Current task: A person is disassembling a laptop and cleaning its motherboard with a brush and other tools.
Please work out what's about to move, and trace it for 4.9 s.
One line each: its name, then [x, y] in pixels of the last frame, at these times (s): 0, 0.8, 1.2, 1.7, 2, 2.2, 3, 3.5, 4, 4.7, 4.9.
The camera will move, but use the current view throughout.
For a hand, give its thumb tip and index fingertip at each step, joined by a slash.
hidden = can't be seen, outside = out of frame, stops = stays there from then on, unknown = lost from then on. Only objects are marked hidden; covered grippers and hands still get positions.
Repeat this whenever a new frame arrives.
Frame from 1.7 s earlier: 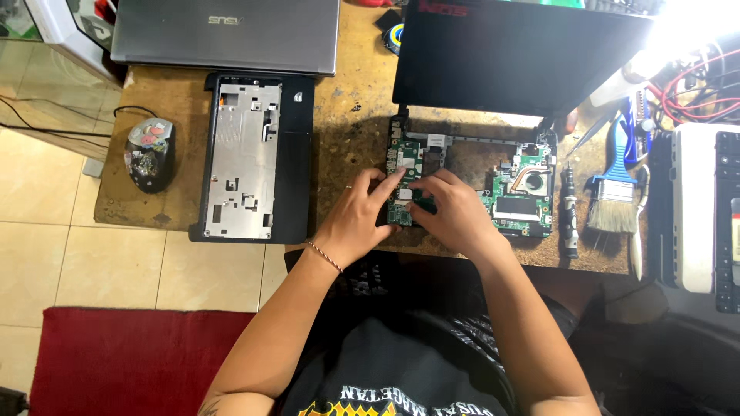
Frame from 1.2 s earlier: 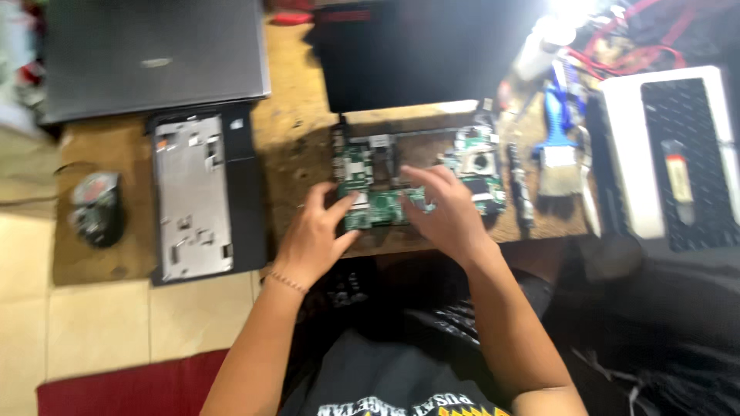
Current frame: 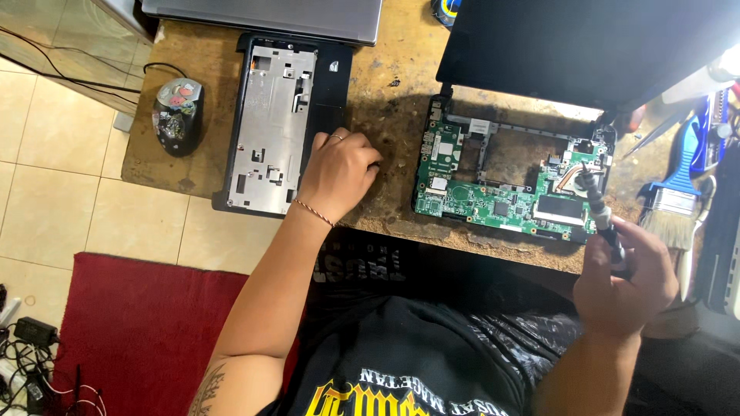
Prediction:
black and silver screwdriver: [601, 215] [575, 225] [532, 230] [541, 237] [541, 242] [553, 238] [504, 174] [496, 170] [470, 163] stops
left hand: [373, 168]/[376, 164] [388, 166]/[392, 166] [448, 203]/[442, 199] [462, 213]/[452, 210] [458, 224]/[458, 219] [451, 214]/[454, 191] [444, 219]/[445, 183] [445, 218]/[445, 185] [448, 219]/[445, 189] [439, 176]/[455, 126] [432, 193]/[433, 179]
right hand: [604, 239]/[617, 225] [590, 236]/[605, 238] [549, 236]/[581, 237] [558, 241]/[587, 242] [551, 245]/[583, 245] [564, 238]/[595, 239] [504, 180]/[521, 166] [496, 177]/[509, 162] [478, 167]/[490, 145] [480, 155]/[516, 148] [499, 166]/[485, 165]

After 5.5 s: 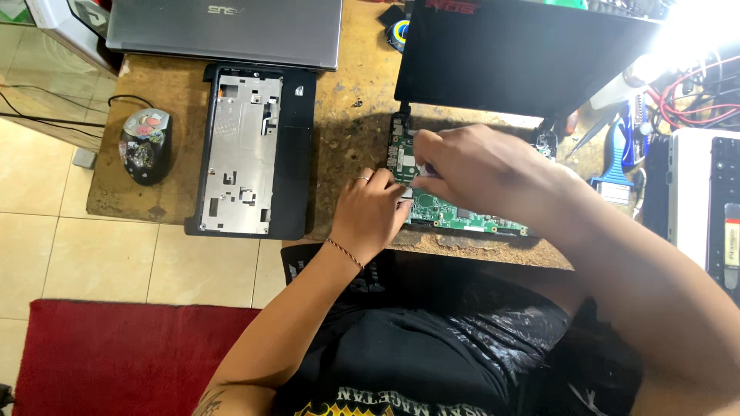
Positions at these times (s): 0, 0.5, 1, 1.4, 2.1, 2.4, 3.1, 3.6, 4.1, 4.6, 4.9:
black and silver screwdriver: [424, 171] [429, 167] [430, 165] [428, 158] [443, 171] [478, 178] [494, 232] [498, 233] [500, 236] stops
left hand: [403, 205]/[399, 196] [379, 198]/[387, 186] [339, 189]/[345, 181] [346, 185]/[346, 182] [390, 206]/[390, 204] [392, 210]/[394, 205] [411, 222]/[413, 216] [415, 224]/[415, 219] [412, 228]/[421, 214] [419, 233]/[424, 222] [420, 236]/[423, 224]
right hand: [428, 178]/[434, 158] [429, 176]/[442, 148] [435, 176]/[451, 153] [430, 170]/[454, 155] [442, 180]/[461, 166] [475, 179]/[490, 167] [494, 234]/[519, 230] [497, 236]/[520, 231] [505, 240]/[530, 232] stops

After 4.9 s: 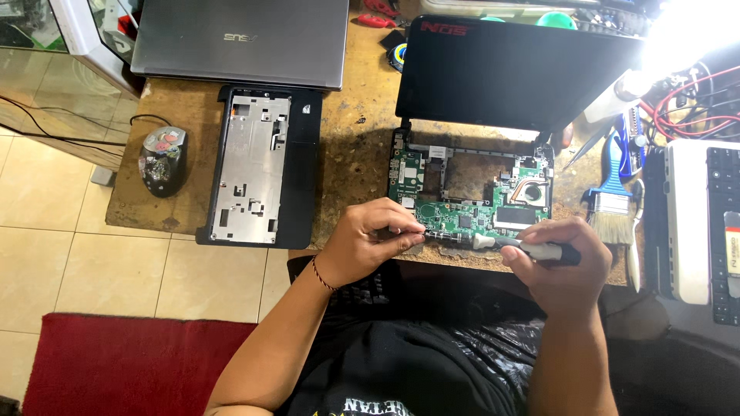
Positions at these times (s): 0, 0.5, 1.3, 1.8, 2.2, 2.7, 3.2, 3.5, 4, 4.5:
black and silver screwdriver: [502, 244] [497, 240] [446, 190] [418, 180] hidden hidden hidden [540, 212] [572, 236] [561, 224]
left hand: [420, 242]/[422, 231] [414, 242]/[416, 222] [392, 217]/[395, 198] [385, 216]/[397, 187] [417, 203]/[406, 136] [393, 198]/[400, 151] [393, 216]/[395, 196] [394, 217]/[399, 197] [400, 213]/[407, 200] [395, 213]/[406, 198]
right hand: [507, 246]/[531, 240] [500, 242]/[522, 235] [438, 194]/[452, 182] [414, 188]/[430, 179] [411, 187]/[417, 158] [413, 185]/[413, 159] [429, 197]/[432, 179] [535, 220]/[548, 206] [576, 247]/[592, 242] [625, 257]/[641, 252]

